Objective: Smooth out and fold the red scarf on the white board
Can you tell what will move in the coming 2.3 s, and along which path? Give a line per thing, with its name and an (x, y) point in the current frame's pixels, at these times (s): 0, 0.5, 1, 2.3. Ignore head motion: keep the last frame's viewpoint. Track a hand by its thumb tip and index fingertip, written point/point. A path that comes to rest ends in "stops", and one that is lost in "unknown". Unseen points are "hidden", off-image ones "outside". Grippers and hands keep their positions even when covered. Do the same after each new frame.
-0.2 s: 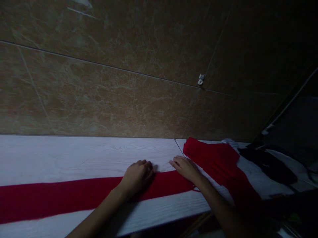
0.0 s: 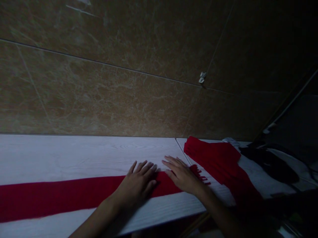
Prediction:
long red fringed scarf: (35, 200) (27, 201) (29, 199) (39, 200)
left hand: (155, 181)/(158, 170) (140, 183)/(143, 167) (80, 189)/(91, 169) (23, 206)/(39, 179)
right hand: (166, 171)/(162, 163) (155, 180)/(153, 165) (137, 183)/(137, 167) (110, 196)/(112, 177)

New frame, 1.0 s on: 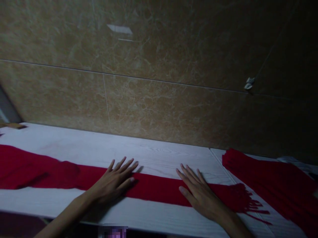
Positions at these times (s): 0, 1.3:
left hand: (134, 181)/(139, 166) (101, 184)/(108, 167)
right hand: (179, 188)/(176, 172) (157, 194)/(155, 177)

